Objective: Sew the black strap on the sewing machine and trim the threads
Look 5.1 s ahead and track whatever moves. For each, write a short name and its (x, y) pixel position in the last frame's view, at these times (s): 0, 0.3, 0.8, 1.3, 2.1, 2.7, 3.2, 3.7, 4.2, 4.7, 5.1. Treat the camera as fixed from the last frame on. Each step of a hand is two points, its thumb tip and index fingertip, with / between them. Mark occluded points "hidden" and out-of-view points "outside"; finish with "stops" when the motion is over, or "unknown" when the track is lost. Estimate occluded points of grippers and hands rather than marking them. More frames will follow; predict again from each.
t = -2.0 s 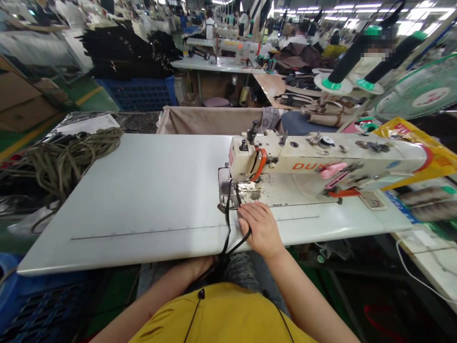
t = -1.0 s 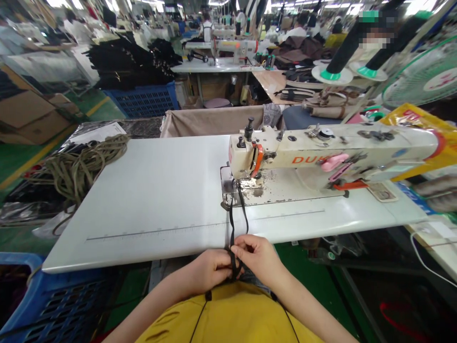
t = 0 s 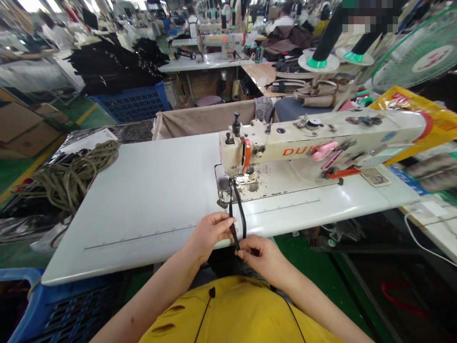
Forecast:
black strap: (233, 229) (234, 227) (230, 226) (227, 225) (228, 225) (229, 225) (227, 226) (227, 226) (219, 203) (214, 211) (193, 225)
left hand: (238, 219)/(235, 223) (239, 216)/(235, 221) (231, 210)/(227, 213) (217, 198)/(213, 199) (213, 197)/(209, 198) (211, 196)/(208, 197) (205, 194)/(207, 197) (209, 194)/(208, 197) (215, 202)/(213, 208) (209, 234)/(205, 238) (177, 239)/(177, 228)
right hand: (240, 252)/(238, 257) (242, 251)/(242, 257) (240, 252)/(243, 257) (246, 259)/(249, 261) (254, 264)/(258, 266) (260, 264)/(261, 267) (257, 270)/(258, 268) (260, 274)/(254, 272) unknown

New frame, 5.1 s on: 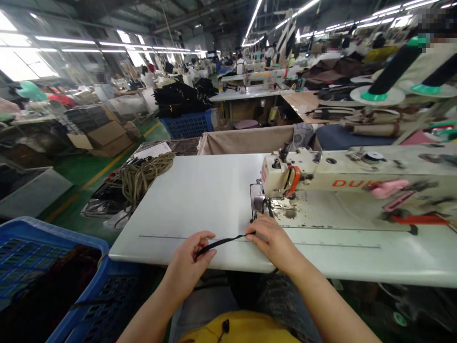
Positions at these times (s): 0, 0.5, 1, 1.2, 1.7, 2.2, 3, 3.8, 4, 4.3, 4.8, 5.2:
black strap: (228, 239) (242, 246) (247, 247) (255, 251) (281, 257) (288, 258) (288, 260) (288, 259) (287, 260) stops
left hand: (213, 249)/(214, 238) (225, 254)/(224, 262) (231, 256)/(226, 264) (242, 265)/(237, 274) (281, 302)/(286, 311) (293, 246)/(287, 250) (294, 243)/(282, 248) (296, 244)/(283, 249) (296, 246)/(283, 250) (292, 249)/(282, 252) (294, 266)/(284, 252) (290, 271)/(286, 253)
right hand: (247, 233)/(247, 236) (255, 230)/(259, 238) (258, 230)/(263, 241) (264, 231)/(265, 238) (286, 261)/(281, 276) (294, 288)/(292, 296) (294, 286)/(297, 297) (294, 288)/(296, 297) (293, 289)/(296, 299) (294, 298)/(291, 301) (289, 304)/(288, 301) (286, 305)/(284, 301)

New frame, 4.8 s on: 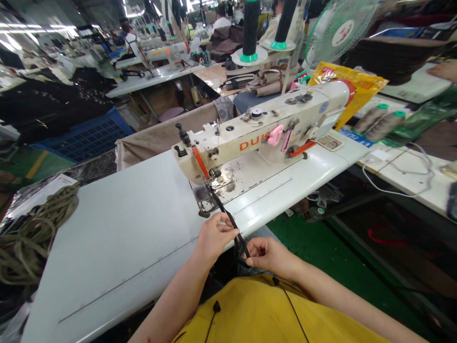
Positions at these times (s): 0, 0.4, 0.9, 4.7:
left hand: (240, 230)/(232, 223) (240, 236)/(234, 222) (239, 240)/(234, 219) unknown

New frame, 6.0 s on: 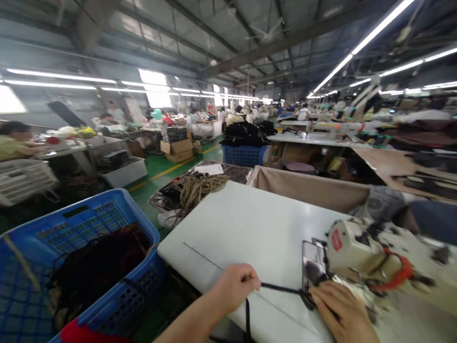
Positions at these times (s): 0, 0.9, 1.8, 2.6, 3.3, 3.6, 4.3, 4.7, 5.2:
black strap: (280, 289) (285, 310) (283, 309) (289, 311) (314, 313) (312, 308) stops
left hand: (257, 286)/(256, 291) (259, 321)/(253, 324) (258, 320)/(251, 319) (261, 332)/(255, 327) (315, 333)/(300, 333) (307, 326)/(294, 330) (309, 330)/(293, 330) (309, 329)/(293, 331) (307, 327)/(290, 329)
right hand: (315, 296)/(308, 293) (316, 290)/(311, 298) (314, 292)/(311, 300) (321, 299)/(311, 294) (376, 322)/(357, 322) (410, 325)/(361, 310) (389, 309)/(376, 312) stops

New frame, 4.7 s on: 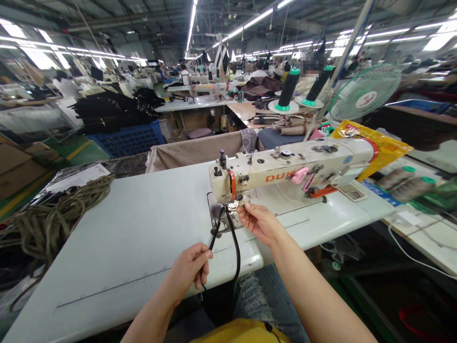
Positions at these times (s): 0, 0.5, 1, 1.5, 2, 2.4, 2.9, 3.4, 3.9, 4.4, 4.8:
black strap: (216, 232) (217, 232) (217, 231) (216, 233) (215, 240) (213, 243) (207, 250) (205, 251) (197, 258) (181, 267) (166, 279)
left hand: (214, 249)/(211, 259) (214, 249)/(211, 258) (215, 250)/(210, 258) (213, 249)/(209, 258) (216, 236)/(216, 239) (224, 222)/(220, 225) (214, 207)/(214, 213) (208, 204)/(209, 208) (188, 207)/(190, 213) (166, 214)/(170, 218) (146, 224)/(150, 225)
right hand: (243, 202)/(241, 208) (243, 202)/(241, 208) (242, 201)/(241, 207) (241, 217)/(237, 220) (239, 271)/(228, 256) (229, 238)/(225, 233) (231, 236)/(226, 232) (230, 234)/(225, 225) stops

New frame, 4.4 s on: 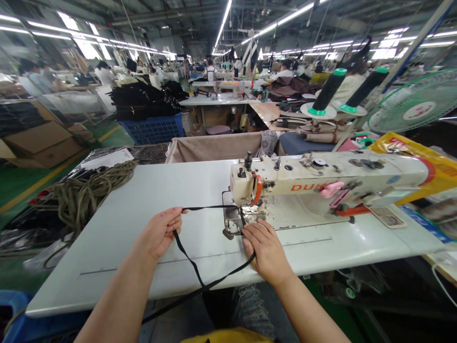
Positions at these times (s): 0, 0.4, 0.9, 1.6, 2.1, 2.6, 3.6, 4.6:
black strap: (193, 263) (178, 272) (163, 277) (141, 279) (123, 278) (112, 281) (118, 248) (167, 262)
left hand: (184, 208)/(186, 212) (165, 214)/(168, 216) (143, 219)/(145, 219) (112, 222)/(113, 221) (89, 233)/(84, 231) unknown
right hand: (246, 239)/(239, 231) (246, 238)/(239, 232) (246, 239)/(239, 232) (245, 238)/(239, 232) (246, 238)/(239, 231) (245, 238)/(239, 231) (195, 223)/(191, 223) (211, 241)/(215, 247)

